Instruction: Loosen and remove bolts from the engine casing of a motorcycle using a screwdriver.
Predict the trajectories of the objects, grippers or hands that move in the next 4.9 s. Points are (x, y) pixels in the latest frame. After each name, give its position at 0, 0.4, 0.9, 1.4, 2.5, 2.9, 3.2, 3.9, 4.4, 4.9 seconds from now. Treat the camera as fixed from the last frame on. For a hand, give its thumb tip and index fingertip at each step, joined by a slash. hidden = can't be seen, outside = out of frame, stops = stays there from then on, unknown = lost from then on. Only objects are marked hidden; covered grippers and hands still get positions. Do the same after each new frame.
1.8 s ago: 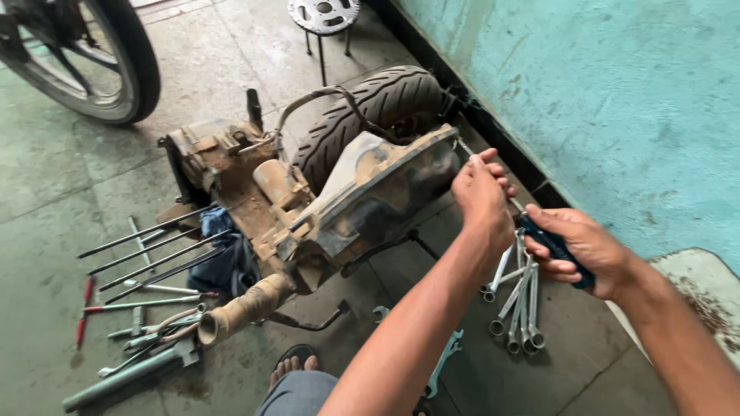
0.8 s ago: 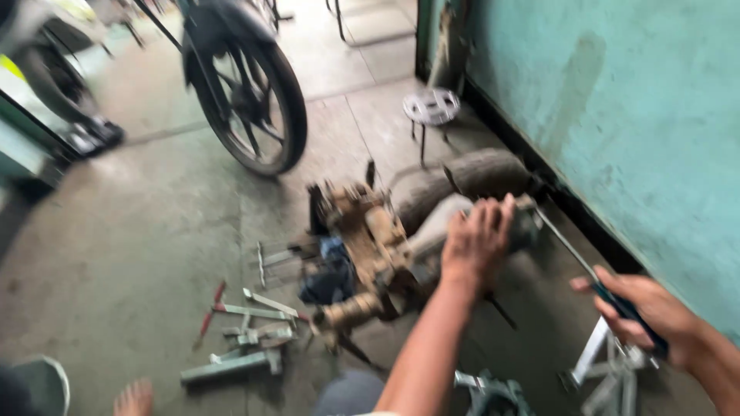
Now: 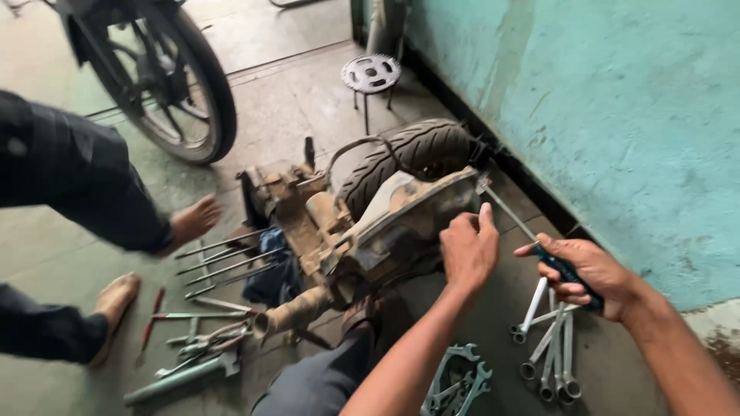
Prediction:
screwdriver with teal handle: (545, 254) (540, 246) (537, 241) (541, 242) (542, 248) stops
left hand: (495, 203)/(486, 220) (501, 190)/(518, 196) (494, 195)/(515, 203) (499, 197)/(521, 205) (493, 192)/(514, 201) (490, 192)/(511, 200) (489, 187)/(509, 198) stops
right hand: (547, 233)/(521, 253) (544, 228)/(550, 258) (530, 242)/(537, 240) (534, 248)/(546, 232) (555, 253)/(542, 260) (548, 248)/(559, 218) (546, 261)/(551, 233) (557, 259)/(557, 231) (552, 271)/(548, 249) (555, 266)/(564, 237)

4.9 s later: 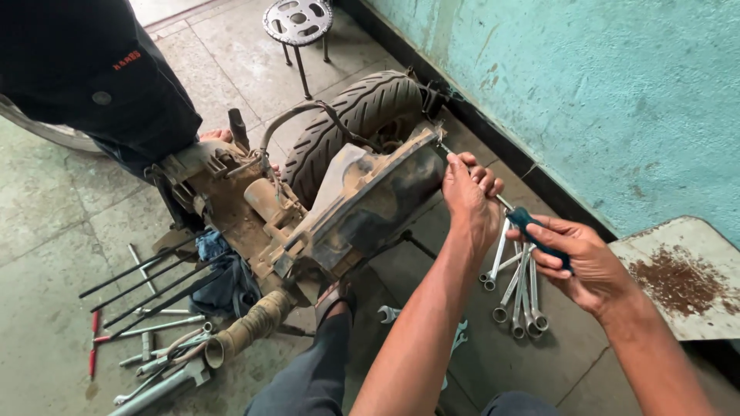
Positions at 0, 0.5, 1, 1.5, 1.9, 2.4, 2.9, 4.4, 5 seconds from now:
right hand: (530, 238)/(537, 206) (532, 236)/(535, 204) (534, 235)/(529, 210) (528, 236)/(538, 198) (539, 233)/(536, 200) (546, 238)/(538, 208) (559, 237)/(542, 204) (544, 235)/(546, 203) (540, 234)/(574, 189)

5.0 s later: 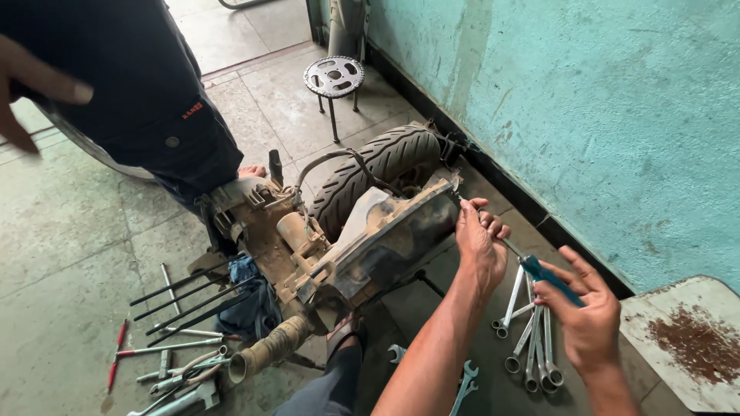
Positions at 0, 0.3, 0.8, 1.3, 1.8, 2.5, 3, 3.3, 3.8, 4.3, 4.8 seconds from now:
screwdriver with teal handle: (530, 265) (535, 260) (530, 263) (530, 262) (534, 261) (522, 264) (520, 268) (501, 290) (460, 387) outside outside
small metal bolt: hidden hidden hidden hidden hidden hidden (453, 186) (474, 206) (437, 294) (403, 376) hidden
left hand: (462, 200)/(484, 202) (461, 199)/(485, 197) (462, 199)/(485, 196) (470, 197)/(490, 191) (469, 198)/(487, 189) (472, 197)/(488, 190) (479, 198)/(488, 200) (479, 209)/(494, 221) (413, 305)/(428, 319) (385, 354)/(401, 365) (365, 344)/(380, 353)
right hand: (542, 283)/(575, 241) (541, 290)/(543, 257) (537, 285)/(542, 260) (545, 283)/(553, 264) (547, 287)/(562, 280) (519, 217)/(519, 209) (458, 188)/(462, 182) (469, 196)/(474, 193) (461, 322)/(463, 316) (418, 381)/(423, 380) (411, 377)/(410, 371)

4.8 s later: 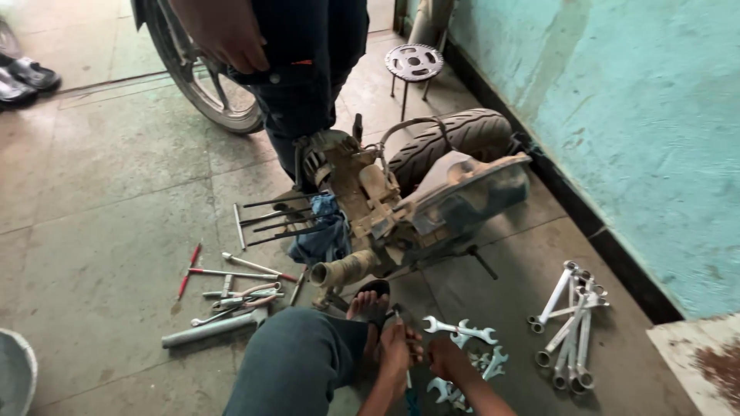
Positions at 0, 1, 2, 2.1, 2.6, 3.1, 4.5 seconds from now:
screwdriver with teal handle: (410, 393) (420, 399) (443, 318) (441, 314) (440, 314) (440, 316) (446, 320)
left hand: (397, 321)/(410, 333) (395, 320)/(409, 318) (404, 242)/(417, 252) (406, 240)/(417, 252) (414, 241)/(417, 248) (411, 241)/(415, 250) (398, 240)/(419, 253)
right hand: (433, 364)/(432, 359) (428, 363)/(430, 375) (445, 329)/(444, 309) (441, 327)/(442, 307) (439, 326)/(444, 306) (452, 323)/(436, 316) (451, 339)/(453, 318)

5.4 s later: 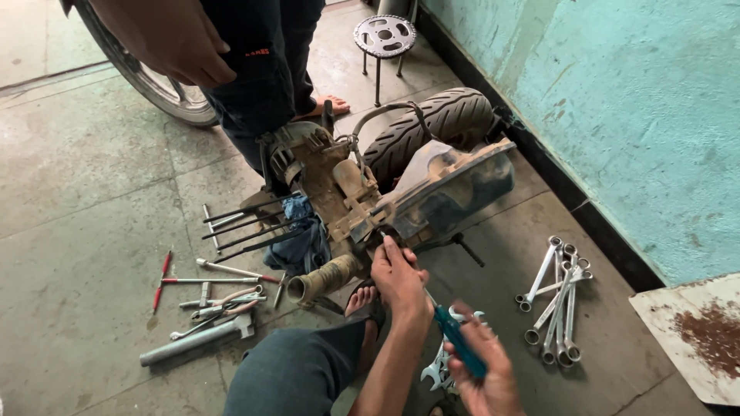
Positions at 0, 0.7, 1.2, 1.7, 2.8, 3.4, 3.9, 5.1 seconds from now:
left hand: (384, 238)/(402, 247) (377, 230)/(395, 246) (379, 230)/(396, 241) (380, 236)/(397, 244) (381, 231)/(389, 233) (388, 230)/(396, 233) stops
right hand: (471, 327)/(459, 308) (454, 341)/(439, 317) (441, 347)/(431, 321) (449, 341)/(448, 311) (462, 332)/(448, 310) (443, 342)/(450, 310) (459, 331)/(457, 307) (477, 326)/(450, 317)

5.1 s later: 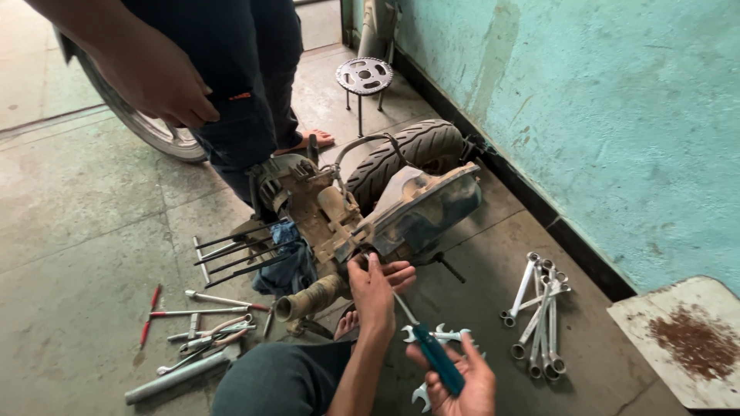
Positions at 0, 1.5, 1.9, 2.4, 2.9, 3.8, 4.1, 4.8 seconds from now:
screwdriver with teal handle: (420, 332) (427, 325) (428, 324) (425, 327) (431, 323) (486, 333) (526, 334) (606, 380)
left hand: (373, 255)/(377, 257) (371, 258)/(375, 259) (372, 260)/(375, 260) (362, 255)/(361, 248) (358, 247)/(363, 253) (362, 276)/(370, 274) (381, 332)/(381, 336) unknown
right hand: (460, 342)/(434, 334) (467, 349)/(450, 340) (469, 350)/(454, 338) (452, 346)/(450, 344) (452, 340)/(454, 337) (530, 334)/(531, 328) (585, 334)/(581, 327) (688, 394)/(680, 388)

